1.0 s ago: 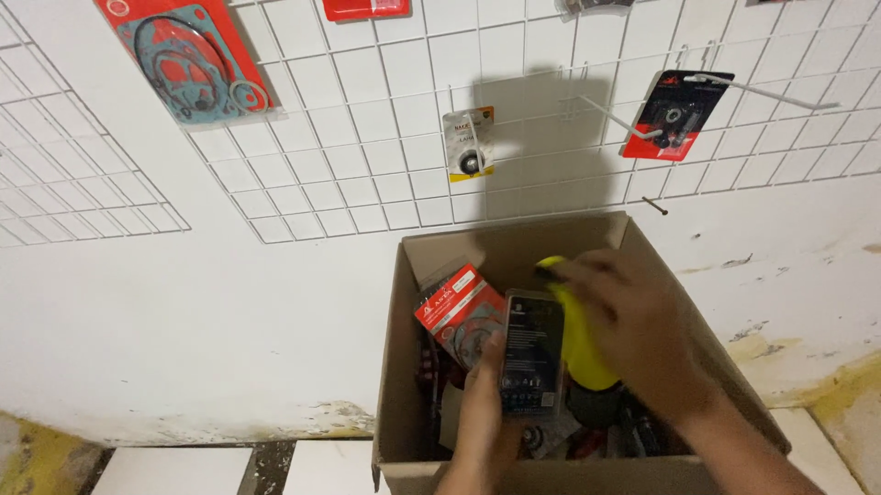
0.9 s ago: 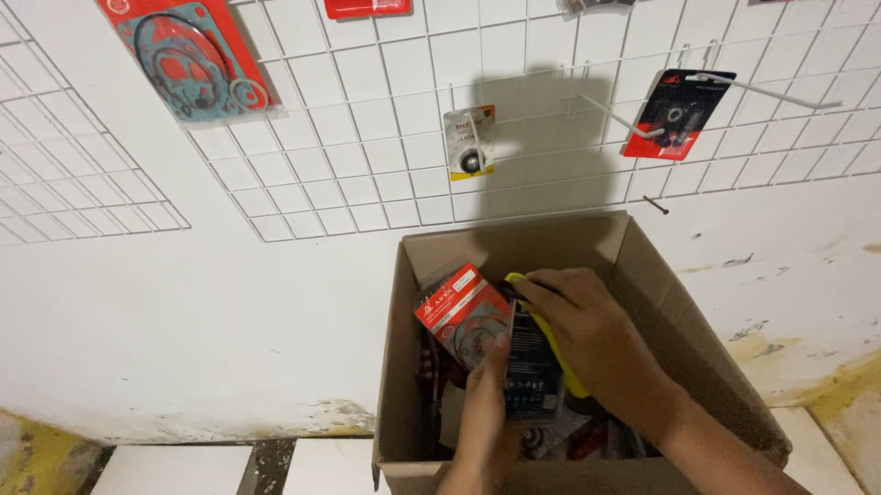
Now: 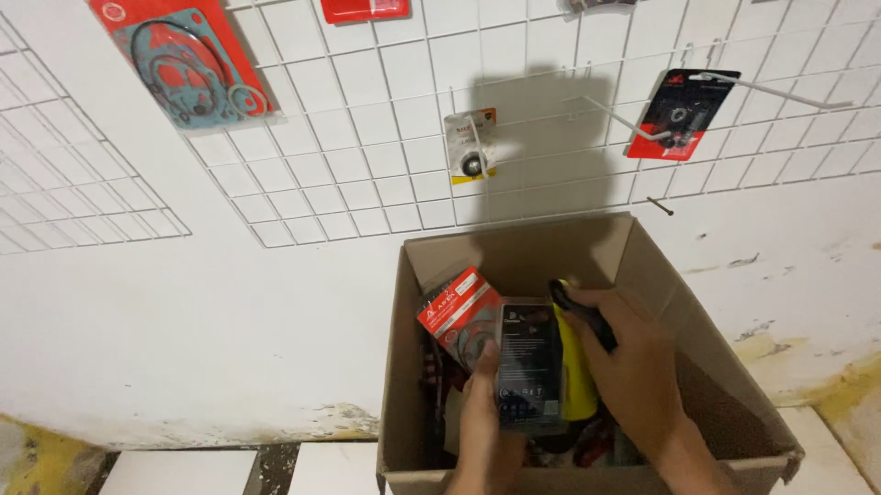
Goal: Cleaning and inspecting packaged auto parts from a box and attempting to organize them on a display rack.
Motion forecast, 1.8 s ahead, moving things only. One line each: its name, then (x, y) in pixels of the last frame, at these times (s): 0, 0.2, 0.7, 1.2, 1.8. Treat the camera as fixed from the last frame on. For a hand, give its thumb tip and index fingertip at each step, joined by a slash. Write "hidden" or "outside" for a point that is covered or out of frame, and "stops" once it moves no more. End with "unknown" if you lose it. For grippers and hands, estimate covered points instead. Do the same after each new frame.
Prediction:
dark blue part in clear blister pack: (530, 364) (514, 354) (513, 352) (514, 358) (520, 360)
yellow and black cleaning cloth: (577, 360) (555, 413) (588, 390) (571, 430) (543, 444)
left hand: (487, 345)/(520, 347) (467, 343)/(509, 330) (465, 346)/(499, 332) (469, 347)/(504, 325) (471, 354)/(513, 339)
right hand: (573, 326)/(574, 297) (559, 384)/(546, 353) (552, 447)/(536, 405) (575, 435)/(555, 402) (553, 437)/(523, 419)

